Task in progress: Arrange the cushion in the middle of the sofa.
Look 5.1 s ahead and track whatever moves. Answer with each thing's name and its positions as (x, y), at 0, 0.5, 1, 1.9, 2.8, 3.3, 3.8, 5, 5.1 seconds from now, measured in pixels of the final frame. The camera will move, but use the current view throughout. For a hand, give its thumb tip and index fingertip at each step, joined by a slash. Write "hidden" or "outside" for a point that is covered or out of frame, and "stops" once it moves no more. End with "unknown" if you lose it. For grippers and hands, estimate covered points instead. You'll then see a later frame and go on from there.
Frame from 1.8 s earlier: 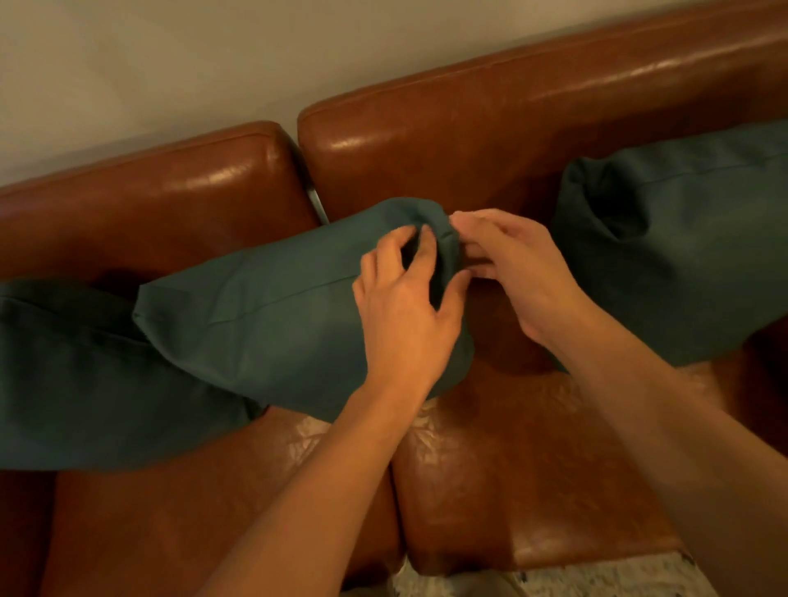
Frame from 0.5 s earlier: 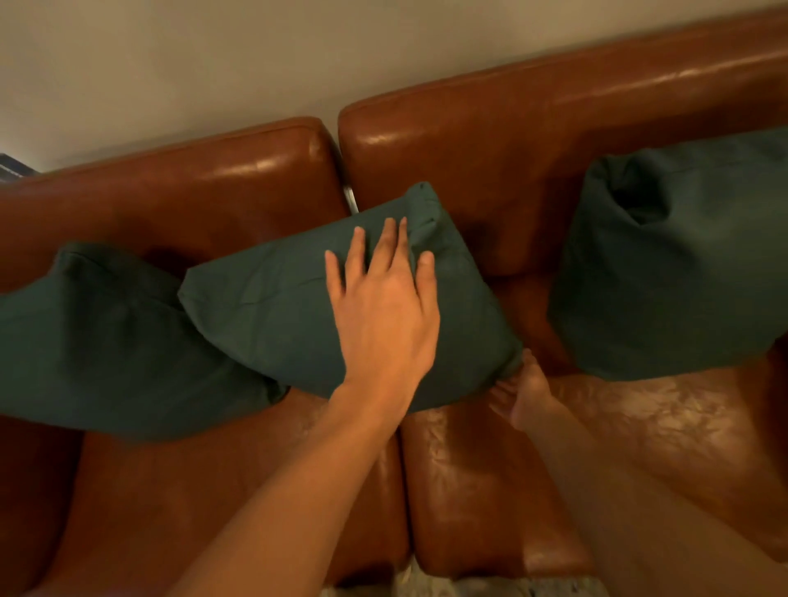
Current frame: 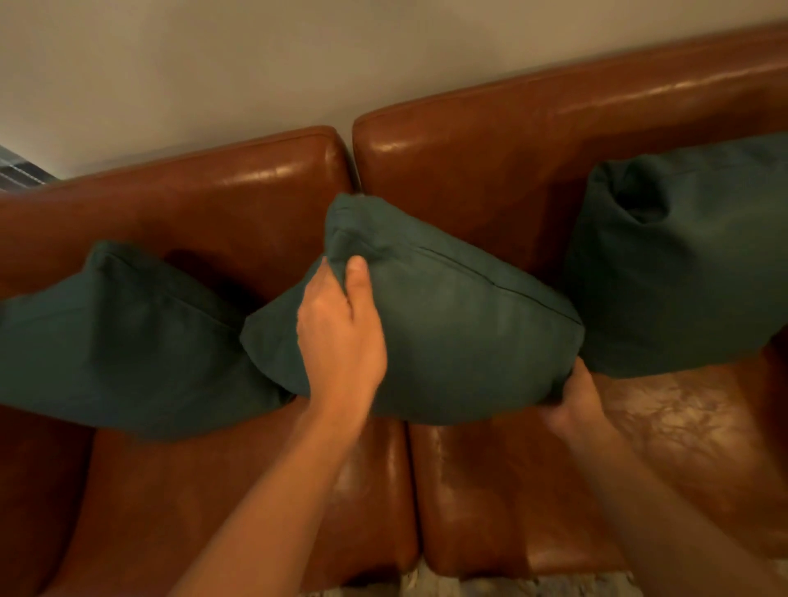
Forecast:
dark teal cushion: (416, 320) (413, 333) (401, 342) (364, 312) (377, 310) (374, 310) (371, 312) (358, 318) (355, 318)
left hand: (350, 259)/(348, 271) (279, 331)/(252, 331) (390, 287)/(373, 314) (265, 254)/(259, 279) (295, 276)/(290, 268) (259, 256)/(259, 260) (286, 257)/(292, 257) (283, 239)/(281, 245) (275, 248)/(269, 247)
right hand: (568, 341)/(545, 345) (530, 296)/(526, 287) (392, 337)/(397, 307) (461, 240)/(461, 245) (324, 244)/(324, 236) (336, 245)/(332, 240) (336, 245)/(331, 241) (292, 247)/(306, 265) (294, 243)/(304, 263)

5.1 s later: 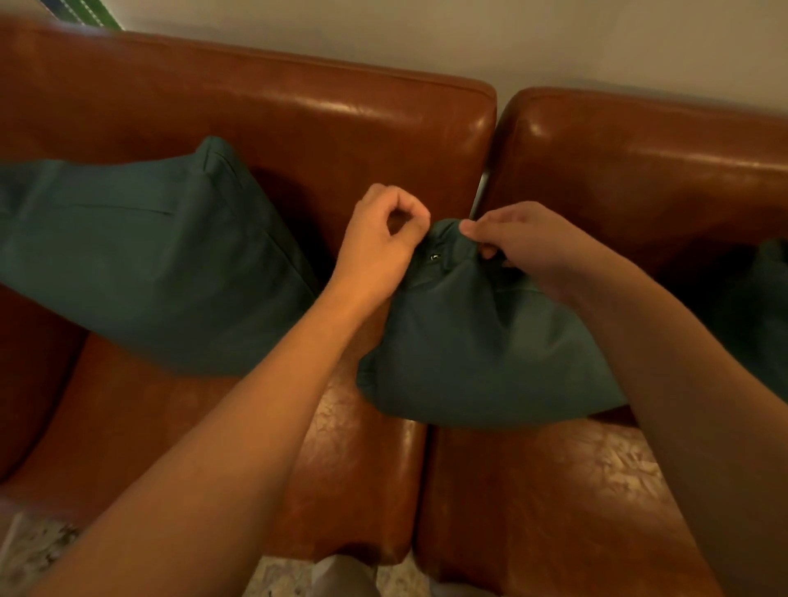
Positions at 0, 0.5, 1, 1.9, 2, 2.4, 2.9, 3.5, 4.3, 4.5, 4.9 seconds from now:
dark teal cushion: (507, 335) (512, 336) (507, 332) (525, 335) (527, 335) (535, 324) (530, 331) (512, 332) (523, 353) (520, 352) (515, 347)
left hand: (428, 221)/(430, 220) (449, 237)/(449, 229) (438, 236)/(435, 238) (422, 242)/(397, 249) (418, 243)/(393, 231) (594, 286)/(592, 257) (646, 309)/(623, 286) (606, 304)/(588, 289) (620, 281)/(606, 288) (620, 278)/(609, 288) (608, 267)/(598, 282)
right hand: (456, 223)/(461, 250) (472, 230)/(457, 245) (460, 220)/(475, 250) (508, 256)/(508, 254) (593, 272)/(593, 261) (679, 330)/(657, 315) (671, 328)/(668, 322) (626, 299)/(624, 289) (623, 316)/(648, 308) (606, 320)/(611, 316) (630, 322)/(633, 328)

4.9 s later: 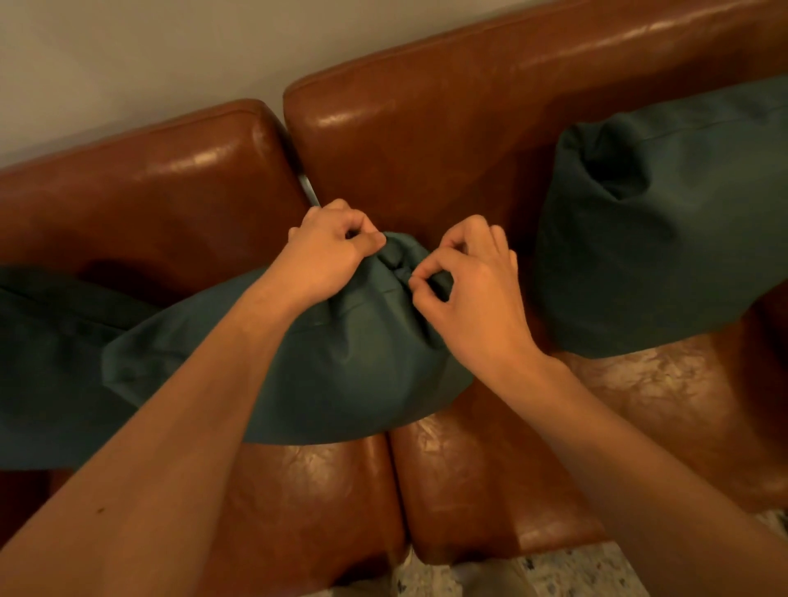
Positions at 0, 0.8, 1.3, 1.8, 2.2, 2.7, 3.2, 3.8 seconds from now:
dark teal cushion: (314, 345) (320, 338) (315, 341) (326, 334) (334, 321) (338, 322) (348, 314) (333, 327)
left hand: (386, 230)/(379, 249) (424, 263)/(429, 230) (431, 257)/(422, 250) (440, 212)/(452, 216) (331, 272)/(316, 237) (285, 278)/(248, 250) (310, 271)/(277, 237) (158, 374)/(145, 348)
right hand: (412, 276)/(421, 281) (476, 262)/(475, 263) (445, 248)/(462, 253) (466, 236)/(487, 249) (419, 200)/(433, 154) (370, 249)/(399, 214) (367, 238)/(401, 204) (255, 297)/(263, 246)

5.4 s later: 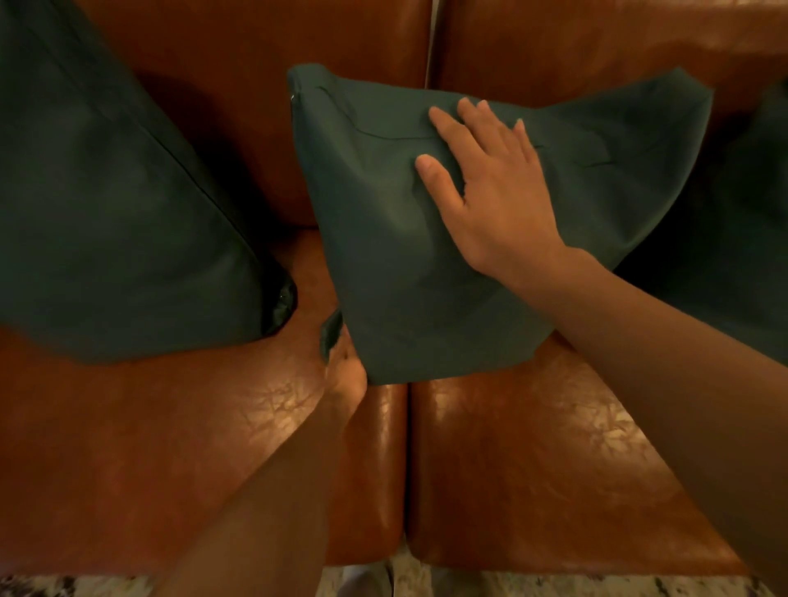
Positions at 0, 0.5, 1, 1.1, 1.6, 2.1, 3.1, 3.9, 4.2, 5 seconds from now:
dark teal cushion: (468, 222) (473, 226) (473, 230) (487, 232) (503, 214) (422, 201) (398, 210) (401, 208) (412, 212) (439, 226)
right hand: (427, 154)/(442, 105) (430, 162)/(443, 112) (436, 150)/(446, 100) (491, 110)/(487, 65) (750, 177)/(722, 161) (547, 304)/(526, 326) (528, 318)/(521, 325) (536, 315)/(542, 319) (531, 311)/(520, 300) (621, 237)/(590, 231)

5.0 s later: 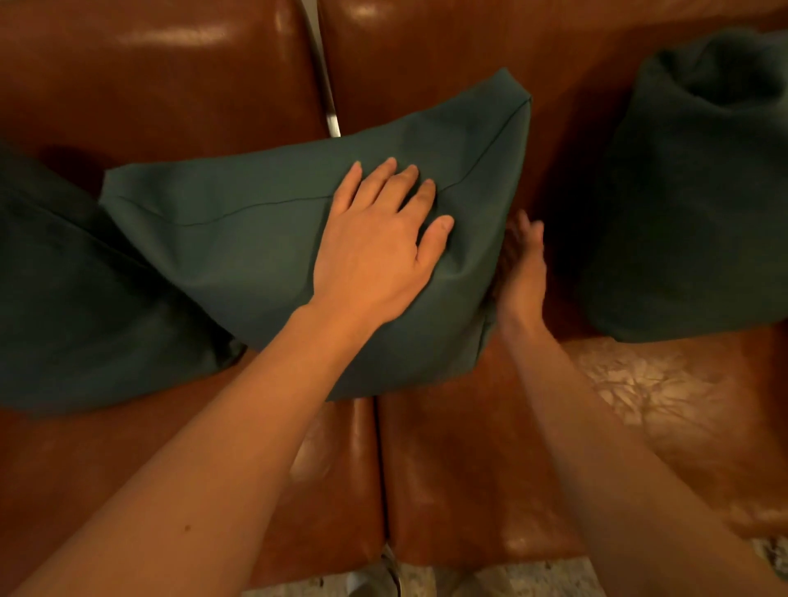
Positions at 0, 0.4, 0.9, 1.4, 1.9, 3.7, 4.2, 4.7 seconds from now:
dark teal cushion: (345, 249) (346, 247) (351, 246) (357, 253) (363, 245) hidden hidden (336, 228)
left hand: (443, 212)/(423, 179) (424, 194)/(412, 170) (327, 246)/(299, 193) (280, 193)/(244, 167) (257, 146)/(228, 149) unknown
right hand: (530, 230)/(510, 225) (474, 320)/(470, 323) (456, 189)/(507, 150) (368, 170)/(415, 159) (352, 143)/(377, 110) unknown

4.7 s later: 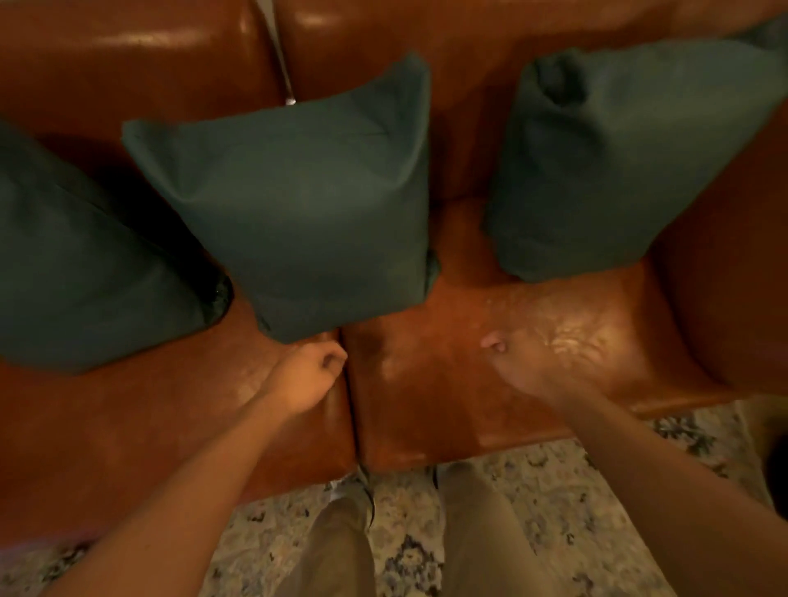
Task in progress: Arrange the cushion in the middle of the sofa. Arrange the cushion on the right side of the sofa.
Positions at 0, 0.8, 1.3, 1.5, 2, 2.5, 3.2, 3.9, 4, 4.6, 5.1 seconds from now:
dark teal cushion: (616, 154) (616, 154) (591, 182) (594, 183) (597, 183) (600, 181) (602, 177) (603, 171) (603, 171) (581, 181) (536, 197)
left hand: (340, 358)/(342, 355) (557, 135)/(559, 150) (529, 89)/(524, 88) (509, 88)/(514, 95) (514, 86)/(506, 89) (552, 55)/(556, 62) (571, 55)/(560, 47) (552, 12)/(540, 51) (576, 21)/(543, 71) (569, 54)/(549, 31) (753, 62)/(729, 34)
right hand: (487, 350)/(478, 348) (693, 120)/(677, 130) (554, 61)/(551, 50) (557, 68)/(556, 64) (563, 38)/(567, 56) (581, 31)/(582, 22) (581, 22)/(576, 37) (585, 26)/(583, 38) (583, 25)/(585, 35) (688, 53)/(669, 45) outside

